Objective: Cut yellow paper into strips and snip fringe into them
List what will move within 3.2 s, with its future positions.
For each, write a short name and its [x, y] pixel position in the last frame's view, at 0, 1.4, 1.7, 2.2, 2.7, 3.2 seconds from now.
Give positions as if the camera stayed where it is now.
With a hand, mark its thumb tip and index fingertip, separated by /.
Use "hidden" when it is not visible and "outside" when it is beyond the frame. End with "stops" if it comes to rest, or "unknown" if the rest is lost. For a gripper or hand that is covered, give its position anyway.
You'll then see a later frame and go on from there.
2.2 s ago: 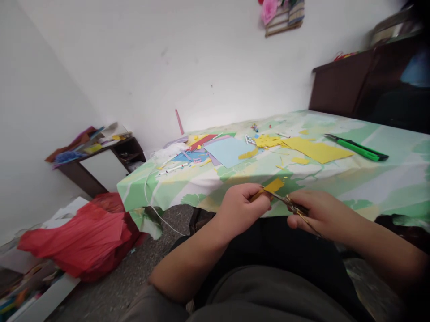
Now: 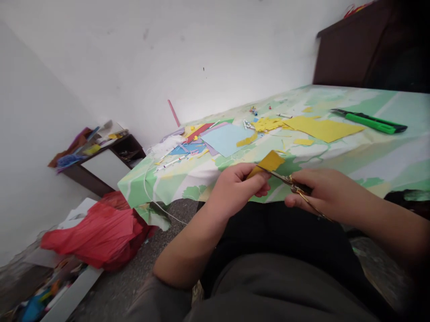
small yellow paper strip: [269, 164] [275, 156] [280, 156] [287, 141] [288, 138] [293, 141]
gold-handled scissors: [294, 186] [295, 186] [300, 189] [300, 175] [302, 178] [305, 178]
left hand: [272, 175]/[268, 186] [272, 169]/[271, 185] [275, 171]/[274, 187] [284, 155]/[281, 170] [286, 154]/[285, 171] [292, 153]/[289, 169]
right hand: [278, 200]/[303, 198] [280, 196]/[301, 198] [282, 200]/[306, 205] [285, 186]/[307, 190] [286, 191]/[306, 195] [290, 186]/[312, 192]

